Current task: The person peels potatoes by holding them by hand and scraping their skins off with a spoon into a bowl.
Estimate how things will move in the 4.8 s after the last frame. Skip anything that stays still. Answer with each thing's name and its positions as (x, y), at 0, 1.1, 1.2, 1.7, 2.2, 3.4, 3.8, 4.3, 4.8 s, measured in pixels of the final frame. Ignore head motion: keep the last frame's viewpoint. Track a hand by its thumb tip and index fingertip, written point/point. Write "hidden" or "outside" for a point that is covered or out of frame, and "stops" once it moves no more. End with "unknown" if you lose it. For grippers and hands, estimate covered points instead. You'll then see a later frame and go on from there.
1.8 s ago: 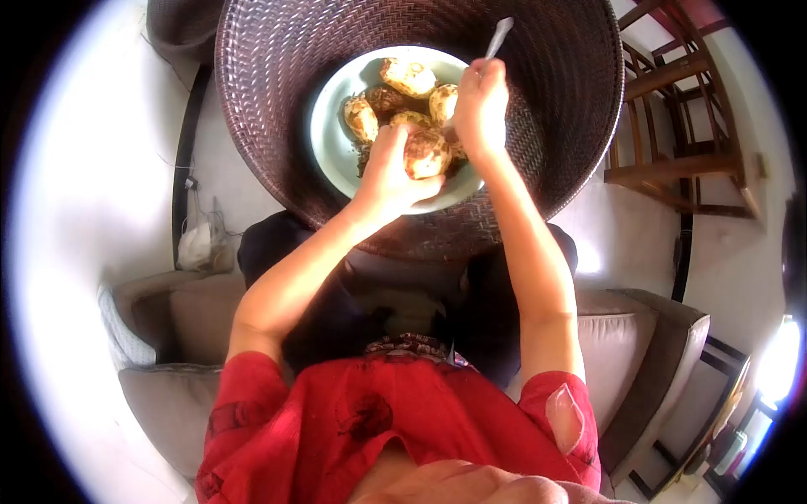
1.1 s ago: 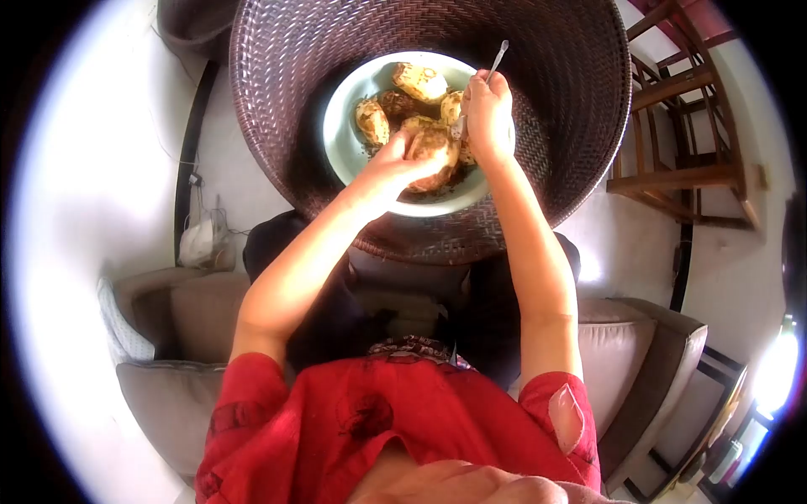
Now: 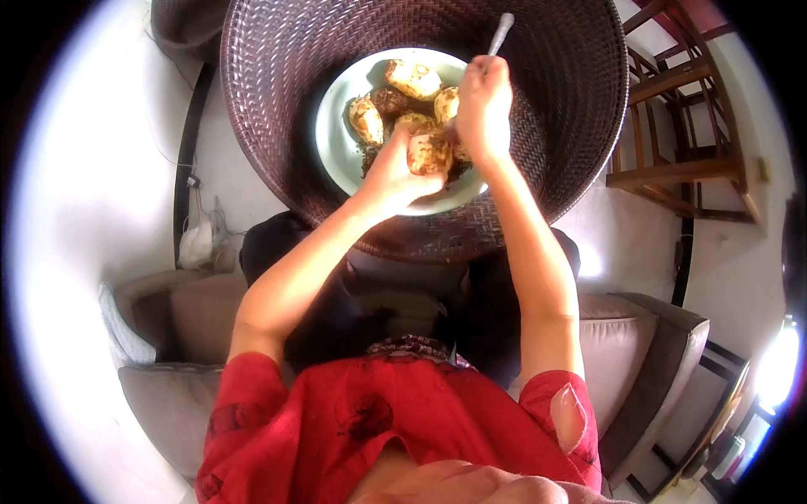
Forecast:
metal spoon: (483, 69) (478, 78) (479, 83) (483, 83) (503, 89) (499, 138) (564, 142) (555, 136) (532, 129)
round, mostly peeled potato: (429, 150) (430, 159) (426, 151) (396, 134) (356, 106) (394, 197) stops
long brown potato: (388, 102) (388, 102) (388, 102) (388, 102) (388, 102) (388, 102) (399, 140) (407, 142) (462, 214)
pale green bowl: (409, 131) (409, 131) (409, 131) (409, 131) (409, 131) (416, 169) stops
left hand: (443, 179)/(426, 129) (444, 183)/(429, 133) (442, 172)/(426, 128) (380, 113)/(404, 110) (365, 106)/(347, 88) (394, 133)/(388, 124) (387, 157)/(379, 122) (383, 155)/(382, 125) (439, 191)/(456, 185)
right hand: (472, 69)/(474, 68) (473, 74)/(476, 73) (475, 73)/(473, 73) (474, 74)/(475, 72) (496, 77)/(500, 77) (493, 123)/(498, 129) (563, 119)/(566, 132) (553, 113)/(558, 125) (526, 113)/(530, 116)

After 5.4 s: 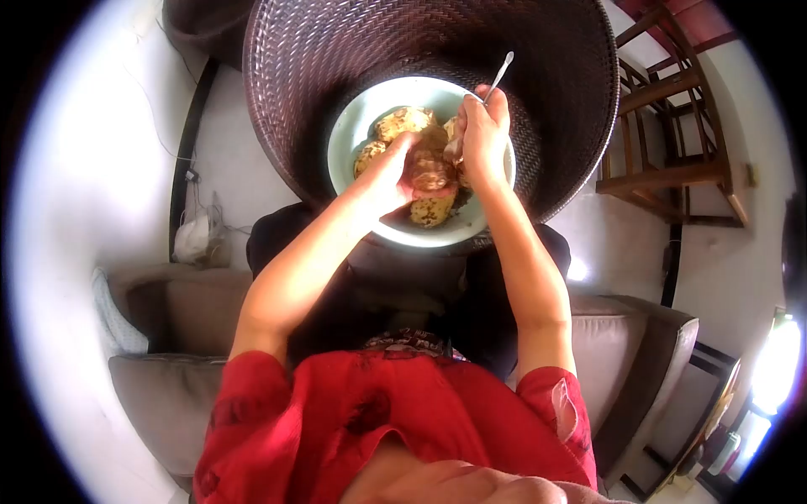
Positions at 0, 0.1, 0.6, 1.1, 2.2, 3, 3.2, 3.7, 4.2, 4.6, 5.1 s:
metal spoon: (480, 106) (468, 107) (478, 101) (480, 99) (477, 91) (476, 94) (465, 97) (479, 82) (500, 94) (477, 98) (496, 88)
long brown potato: (430, 161) (420, 155) (427, 158) (430, 165) (432, 167) (400, 145) (417, 159) (424, 166) (417, 162) (413, 158) (428, 171)
left hand: (414, 129)/(439, 138) (412, 128)/(437, 137) (414, 126)/(435, 142) (423, 137)/(440, 150) (425, 137)/(446, 146) (389, 108)/(412, 125) (412, 124)/(424, 131) (411, 130)/(437, 148) (412, 126)/(442, 151) (401, 122)/(430, 135) (418, 133)/(445, 156)
right hand: (470, 98)/(474, 92) (456, 103)/(458, 96) (468, 96)/(469, 96) (475, 94)/(476, 96) (470, 91)/(474, 90) (468, 88)/(479, 75) (452, 95)/(463, 79) (467, 82)/(478, 71) (484, 89)/(493, 76) (462, 96)/(468, 85) (487, 84)/(494, 77)

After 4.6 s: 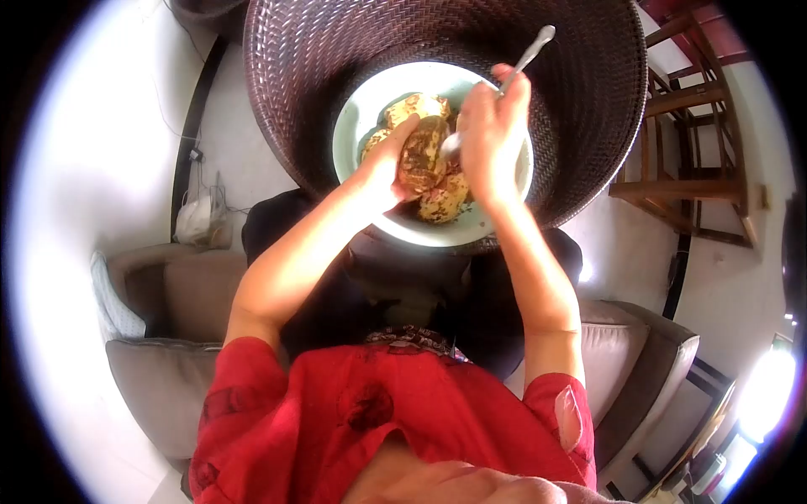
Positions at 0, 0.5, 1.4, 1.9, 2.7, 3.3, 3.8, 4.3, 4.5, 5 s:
metal spoon: (499, 92) (519, 82) (489, 92) (515, 84) (495, 98) (505, 90) (502, 80) (483, 96) (513, 84) (488, 93)
long brown potato: (424, 155) (438, 171) (432, 168) (434, 167) (434, 162) (429, 161) (444, 176) (429, 161) stops
left hand: (413, 112)/(444, 128) (431, 126)/(459, 152) (427, 130)/(444, 143) (427, 124)/(445, 139) (430, 124)/(451, 130) (422, 119)/(441, 133) (435, 134)/(455, 144) (422, 121)/(438, 127) (424, 124)/(441, 131) (414, 119)/(438, 127)
right hand: (482, 89)/(490, 77) (510, 77)/(518, 70) (476, 93)/(489, 80) (499, 85)/(507, 73) (479, 100)/(486, 88) (491, 90)/(499, 81) (491, 82)/(503, 71) (470, 101)/(473, 90) (503, 82)/(507, 76) (476, 100)/(482, 88)

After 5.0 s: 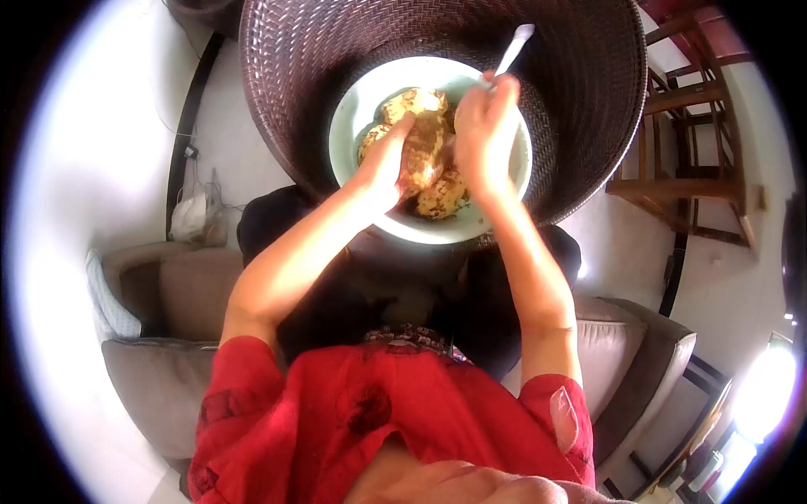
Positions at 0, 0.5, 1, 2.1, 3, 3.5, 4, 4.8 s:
metal spoon: (487, 88) (504, 79) (465, 87) (517, 75) (480, 91) (510, 72) (503, 86) (487, 89)
long brown potato: (424, 154) (429, 159) (429, 170) (441, 174) (422, 150) (436, 167) (429, 158) (434, 164)
left hand: (411, 114)/(436, 122) (419, 122)/(440, 130) (427, 130)/(443, 144) (438, 132)/(450, 155) (413, 110)/(435, 121) (420, 122)/(440, 133) (422, 117)/(448, 127) (428, 122)/(448, 138)
right hand: (475, 95)/(481, 83) (494, 77)/(501, 68) (458, 98)/(464, 84) (507, 71)/(515, 66) (469, 94)/(477, 82) (503, 68)/(510, 61) (489, 88)/(497, 80) (479, 93)/(485, 83)

